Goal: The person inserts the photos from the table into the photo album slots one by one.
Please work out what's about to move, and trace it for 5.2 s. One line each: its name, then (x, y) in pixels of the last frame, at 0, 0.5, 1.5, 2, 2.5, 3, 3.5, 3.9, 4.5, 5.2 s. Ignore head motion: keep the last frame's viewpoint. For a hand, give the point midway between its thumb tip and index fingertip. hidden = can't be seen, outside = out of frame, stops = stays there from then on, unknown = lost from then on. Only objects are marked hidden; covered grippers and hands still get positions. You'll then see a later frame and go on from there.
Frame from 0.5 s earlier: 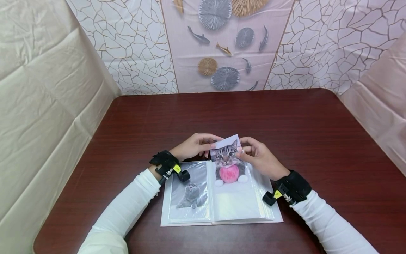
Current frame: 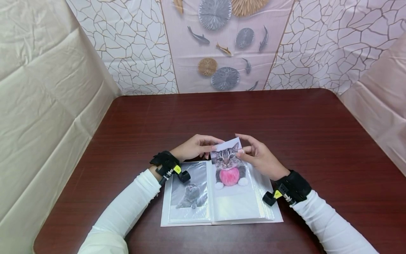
photo of tabby cat with pink ball: (229, 169) (230, 172) (230, 176) (231, 179) (231, 181) (231, 183) (231, 185) stops
left hand: (223, 145) (224, 147) (225, 150) (226, 151) (226, 152) (226, 154) (226, 155) (226, 156) (225, 155) (204, 158)
right hand: (240, 144) (240, 146) (240, 149) (240, 150) (240, 151) (241, 153) stops

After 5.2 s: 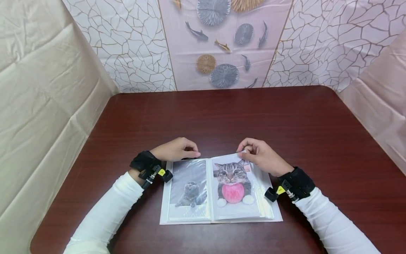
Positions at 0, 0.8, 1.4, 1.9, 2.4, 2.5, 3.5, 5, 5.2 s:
white photo album: (218, 191) (218, 191) (223, 189) (229, 188) (233, 188) (234, 188) (234, 185) (224, 173) (221, 171)
left hand: (202, 157) (186, 155) (199, 142) (211, 151) (215, 157) (215, 158) (218, 161) (208, 147) (207, 145)
right hand: (242, 154) (242, 157) (243, 157) (241, 159) (241, 157) (241, 157) (247, 141) (237, 150) (237, 150)

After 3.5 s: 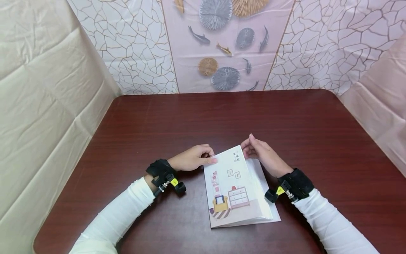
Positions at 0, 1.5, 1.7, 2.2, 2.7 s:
white photo album: (235, 186) (225, 174) (222, 172) (220, 166) (219, 159)
left hand: (219, 162) (210, 148) (208, 146) (208, 140) (209, 135)
right hand: (248, 143) (238, 151) stops

